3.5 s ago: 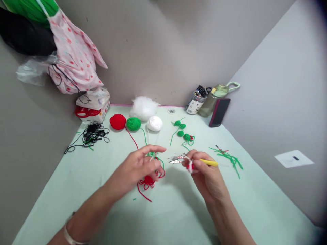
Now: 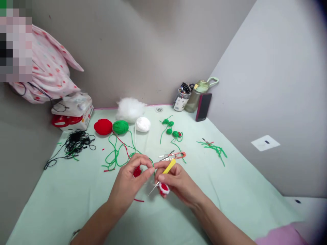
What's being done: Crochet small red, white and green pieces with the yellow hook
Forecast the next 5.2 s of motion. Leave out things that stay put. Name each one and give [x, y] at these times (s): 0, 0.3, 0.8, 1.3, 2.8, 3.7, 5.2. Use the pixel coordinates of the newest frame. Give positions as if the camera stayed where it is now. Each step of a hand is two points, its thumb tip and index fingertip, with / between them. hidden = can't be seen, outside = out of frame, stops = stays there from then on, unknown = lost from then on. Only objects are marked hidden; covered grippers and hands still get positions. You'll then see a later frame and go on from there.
yellow crochet hook: [167, 171] [167, 174] [175, 171] [183, 169] [198, 170] [187, 171] [199, 167]
small red and white crochet piece: [164, 189] [166, 195] [173, 192] [165, 178] [162, 172] [167, 173] [162, 173]
green working yarn strand: [150, 162] [153, 171] [154, 164] [153, 160] [155, 164] stops
left hand: [153, 166]/[150, 171] [150, 165]/[147, 161] [155, 171]/[164, 173] [160, 162]/[159, 157] [164, 166]/[164, 157] [167, 169]/[164, 154] [164, 168]/[162, 155]
right hand: [157, 176]/[152, 170] [157, 181]/[156, 183] [163, 180]/[162, 185] [165, 172]/[163, 170] [178, 167]/[171, 164] [169, 168]/[165, 167] [183, 167]/[176, 171]

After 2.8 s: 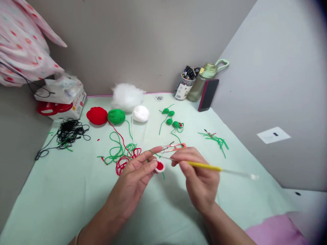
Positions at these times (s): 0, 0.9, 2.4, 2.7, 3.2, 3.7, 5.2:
yellow crochet hook: [200, 165] [187, 165] [203, 162] [201, 159] [200, 182] [198, 202] [190, 160]
left hand: [161, 159]/[162, 149] [165, 163]/[162, 146] [162, 162]/[160, 148] [164, 163]/[159, 145] [161, 163]/[156, 147] [160, 161]/[154, 148] [157, 155]/[160, 149]
right hand: [178, 161]/[170, 158] [167, 161]/[163, 161] [184, 161]/[175, 166] [184, 162]/[176, 168] [175, 173]/[165, 177] [171, 175]/[160, 178] [172, 161]/[165, 164]

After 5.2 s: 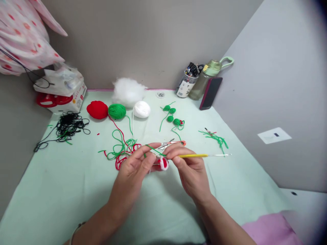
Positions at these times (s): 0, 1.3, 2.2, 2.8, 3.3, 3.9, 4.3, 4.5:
yellow crochet hook: [191, 156] [186, 164] [187, 205] [179, 205] [195, 179] [177, 201] [197, 180] [190, 188]
small red and white crochet piece: [162, 164] [162, 173] [161, 172] [159, 169] [161, 165] [160, 167] [160, 168] [159, 165]
green working yarn strand: [154, 149] [150, 152] [151, 157] [150, 150] [149, 151] [152, 149] [151, 153] [150, 151]
left hand: [158, 150]/[161, 145] [151, 161]/[158, 145] [161, 166]/[161, 144] [165, 164]/[156, 142] [166, 161]/[156, 138] [164, 161]/[158, 141] [163, 160]/[161, 142] [162, 159]/[157, 142]
right hand: [173, 156]/[166, 159] [164, 166]/[159, 172] [169, 176]/[160, 172] [166, 174]/[155, 171] [169, 169]/[161, 168] [166, 171]/[154, 168] [169, 168]/[160, 168] [169, 167]/[157, 165]

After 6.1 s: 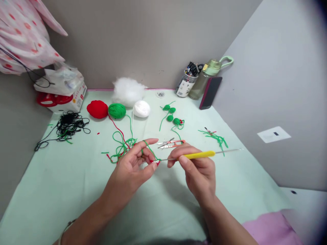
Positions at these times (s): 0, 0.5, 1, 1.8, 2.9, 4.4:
yellow crochet hook: [197, 155] [194, 161] [198, 155] [198, 151] [192, 153] [202, 151]
small red and white crochet piece: [156, 163] [163, 164] [154, 162] [158, 165] [162, 166] [161, 165]
green working yarn strand: [150, 149] [154, 150] [152, 151] [156, 153] [158, 156] [156, 153]
left hand: [157, 159]/[156, 140] [166, 159]/[164, 145] [161, 155]/[161, 144] [164, 159]/[165, 145] [168, 161]/[168, 150] [159, 157]/[163, 147]
right hand: [179, 156]/[172, 158] [171, 159]/[163, 159] [181, 155]/[173, 154] [183, 152]/[176, 155] [177, 155]/[172, 158] [186, 154]/[179, 158]

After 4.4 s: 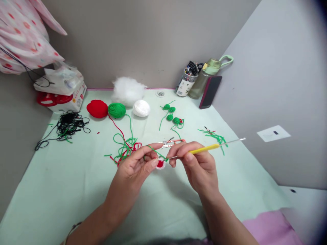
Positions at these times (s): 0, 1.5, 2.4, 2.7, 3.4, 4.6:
yellow crochet hook: [202, 150] [197, 155] [203, 152] [199, 167] [201, 157] [194, 157]
left hand: [159, 156]/[163, 146] [157, 154]/[163, 146] [159, 157]/[158, 141] [166, 158]/[164, 141] [161, 156]/[163, 141] [169, 160]/[167, 143]
right hand: [186, 153]/[178, 157] [178, 158]/[170, 162] [184, 156]/[176, 157] [173, 160]/[167, 159] [182, 157]/[175, 156] [174, 157]/[167, 158]

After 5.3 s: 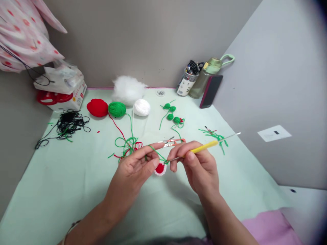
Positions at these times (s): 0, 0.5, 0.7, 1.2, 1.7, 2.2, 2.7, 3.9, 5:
yellow crochet hook: [201, 148] [207, 163] [206, 159] [206, 179] [205, 178] [203, 167] [203, 153] [194, 150] [201, 172]
small red and white crochet piece: [160, 168] [161, 162] [161, 164] [159, 163] [162, 163] [157, 162] stops
left hand: [161, 155]/[165, 145] [165, 158]/[164, 145] [164, 158]/[164, 145] [161, 157]/[162, 144] [163, 156]/[161, 142] [161, 155]/[163, 142] [160, 156]/[158, 142] [162, 156]/[164, 142] [161, 158]/[161, 145]
right hand: [187, 152]/[179, 157] [184, 160]/[174, 163] [185, 159]/[175, 162] [178, 170]/[167, 169] [177, 166]/[166, 166] [178, 162]/[168, 159] [184, 153]/[176, 155] [178, 152]/[170, 154] [177, 165]/[167, 165]

